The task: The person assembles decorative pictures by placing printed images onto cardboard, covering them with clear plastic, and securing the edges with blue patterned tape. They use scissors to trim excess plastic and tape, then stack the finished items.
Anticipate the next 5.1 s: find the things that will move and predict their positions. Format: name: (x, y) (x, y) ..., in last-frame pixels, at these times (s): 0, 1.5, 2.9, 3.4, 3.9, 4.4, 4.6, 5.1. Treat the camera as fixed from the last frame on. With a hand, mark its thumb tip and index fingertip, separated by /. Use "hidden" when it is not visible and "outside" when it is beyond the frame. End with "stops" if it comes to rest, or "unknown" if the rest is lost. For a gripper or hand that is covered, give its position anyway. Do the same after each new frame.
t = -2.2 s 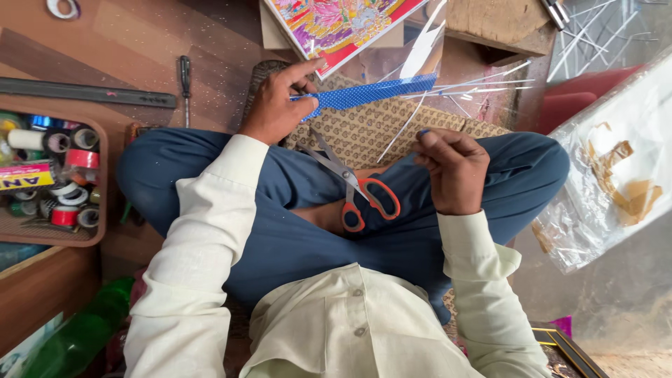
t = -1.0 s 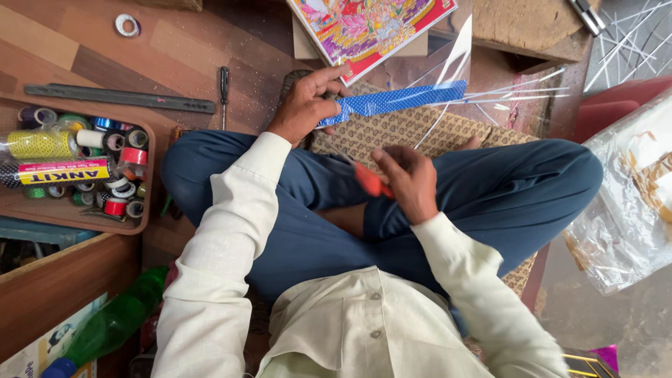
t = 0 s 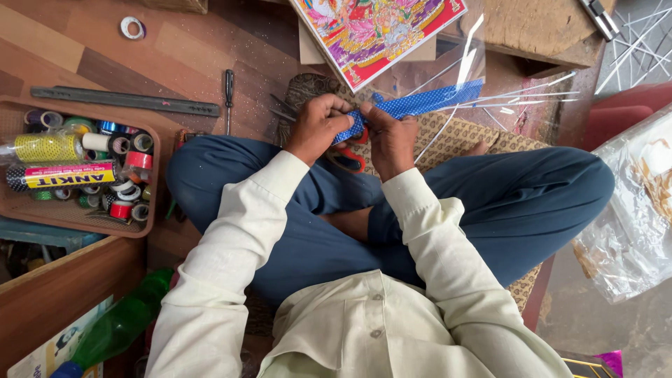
blue patterned tape roll: (348, 127) (237, 101) stops
strip of blue patterned tape: (428, 101) (422, 63) (425, 59) (422, 55) (426, 45) (427, 48) (427, 49) (423, 59)
clear plastic sheet: (430, 63) outside (380, 14) stops
left hand: (349, 120)/(348, 110) (337, 39)/(322, 6) (335, 42)/(324, 7) (360, 97)/(363, 82) (367, 78)/(360, 73) (361, 80)/(354, 76) (367, 94)/(361, 81) (361, 72)/(375, 60)
right hand: (368, 107)/(378, 104) (387, 92)/(383, 93) (388, 109)/(387, 89) (387, 101)/(382, 81) (378, 93)/(376, 84) (414, 90)/(404, 90) (425, 107)/(425, 102) (417, 137)/(417, 125)

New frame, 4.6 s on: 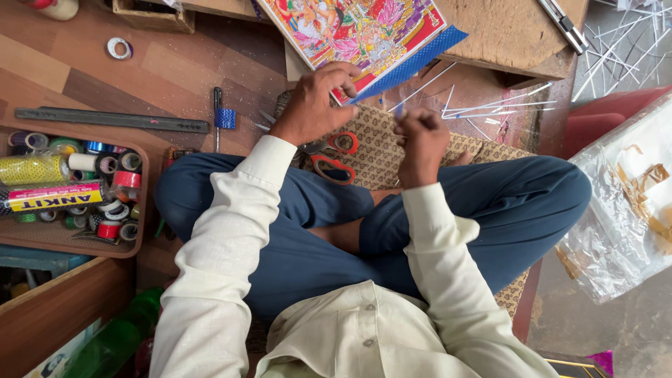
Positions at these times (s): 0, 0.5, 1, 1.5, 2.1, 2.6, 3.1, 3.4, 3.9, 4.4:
strip of blue patterned tape: (408, 65) (406, 75) (407, 76) (406, 77) (403, 75) (398, 75) stops
clear plastic sheet: (362, 26) (361, 29) (370, 32) (368, 32) (367, 35) (366, 35) (366, 37) (366, 35) (369, 39) (371, 37)
left hand: (353, 108)/(347, 97) (347, 87)/(359, 76) (372, 62)/(366, 10) (365, 65)/(357, 15) (361, 65)/(355, 12) (363, 63)/(354, 12) (364, 62)/(353, 12) (361, 61)/(352, 10) (363, 61)/(353, 7) (364, 61)/(355, 13)
right hand: (410, 119)/(409, 115) (403, 149)/(403, 137) (443, 117)/(436, 122) (441, 66)/(437, 81) (426, 64)/(437, 69) (428, 58)/(434, 68) (423, 61)/(439, 66) (452, 46)/(492, 34) (434, 38)/(464, 10) (440, 36)/outside

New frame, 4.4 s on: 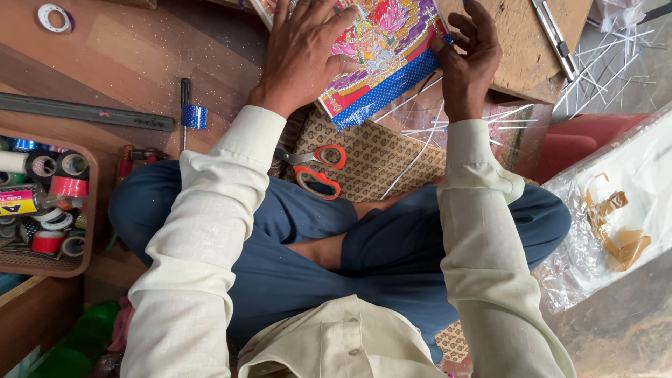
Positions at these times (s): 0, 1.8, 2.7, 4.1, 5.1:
strip of blue patterned tape: (391, 86) (355, 95) (355, 94) (355, 101) (356, 104)
clear plastic sheet: (365, 37) (348, 25) (344, 8) outside outside
colourful deity picture on cardboard backing: (359, 31) (345, 20) (341, 2) outside outside
right hand: (436, 43)/(464, 5) (419, 59)/(438, 31) (424, 53)/(436, 34) outside outside

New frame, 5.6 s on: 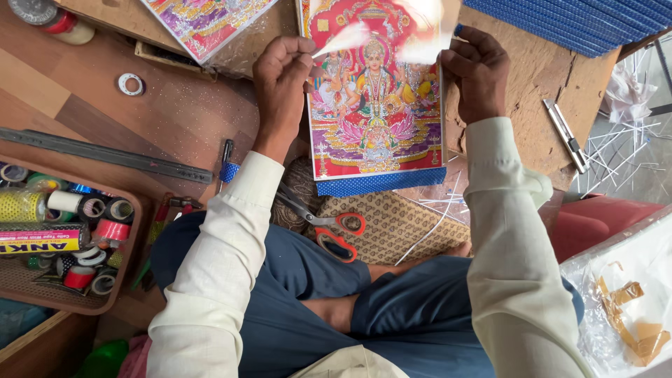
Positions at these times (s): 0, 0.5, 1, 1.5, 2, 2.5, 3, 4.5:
strip of blue patterned tape: (381, 183) (368, 201) (381, 201) (387, 197) (370, 206) (370, 207) (366, 202) (391, 171)
clear plastic sheet: (378, 82) (374, 99) (376, 99) (379, 96) (374, 98) (376, 108) (374, 123) (384, 114)
colourful deity picture on cardboard backing: (375, 86) (375, 86) (375, 86) (375, 86) (375, 86) (375, 86) (375, 86) (383, 115)
left hand: (305, 55)/(311, 50) (301, 65)/(316, 55) (315, 70)/(301, 45) (316, 68)/(303, 42) (314, 66)/(304, 42) (307, 60)/(301, 49) (310, 81)/(296, 95) (303, 69)/(298, 84)
right hand: (453, 54)/(459, 32) (438, 54)/(450, 28) (438, 48)/(449, 34) (442, 37)/(447, 42) (441, 55)/(454, 35) (451, 63)/(459, 58) (466, 170)/(473, 160) (449, 139)/(464, 128)

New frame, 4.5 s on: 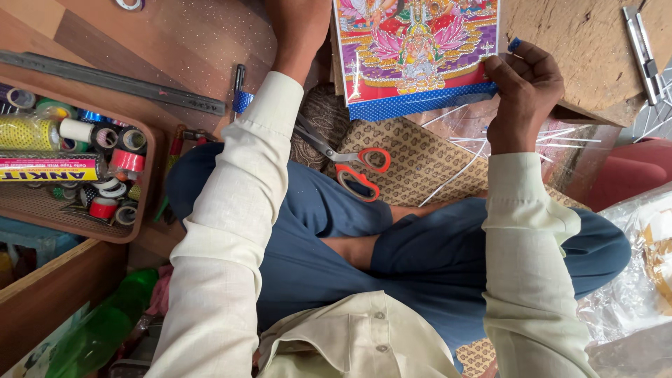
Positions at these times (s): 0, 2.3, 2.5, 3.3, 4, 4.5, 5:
strip of blue patterned tape: (422, 103) (416, 97) (418, 96) (418, 97) (420, 92) (420, 87) (407, 78)
clear plastic sheet: (418, 31) (418, 27) (418, 26) (422, 21) (412, 18) (412, 12) outside
colourful deity picture on cardboard backing: (418, 29) (415, 26) (416, 26) (421, 22) (416, 21) (416, 15) outside
right hand: (495, 61)/(515, 48) (379, 109)/(416, 33) (379, 107)/(417, 33) (359, 108)/(420, 25) (436, 91)/(468, 22) (484, 78)/(481, 32) (485, 62)/(510, 16)

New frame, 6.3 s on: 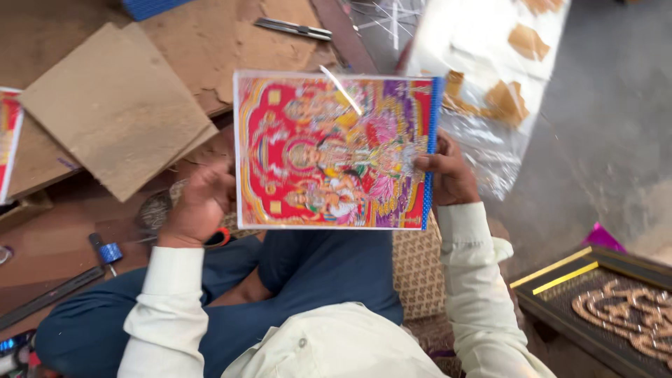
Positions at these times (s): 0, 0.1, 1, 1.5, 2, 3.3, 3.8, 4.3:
strip of blue patterned tape: (432, 152) (427, 162) (409, 106) (414, 144) (381, 160) (208, 204) (95, 79) (108, 71)
clear plastic sheet: (336, 150) (337, 164) (323, 162) (325, 169) (321, 168) (208, 215) (165, 170) (136, 139)
colourful deity picture on cardboard backing: (336, 151) (337, 166) (323, 163) (325, 170) (321, 168) (232, 212) (153, 119) (136, 139)
left hand: (218, 174)/(251, 163) (267, 193)/(272, 180) (272, 200)/(272, 190) (268, 206)/(270, 196) (255, 206)/(257, 191) (199, 246)/(269, 249) (199, 216)/(221, 204) (182, 179)/(169, 172)
right hand: (416, 160)/(407, 122) (415, 165)/(417, 129) (378, 130)/(421, 83) (390, 146)/(412, 114) (398, 178)/(357, 147) outside unknown

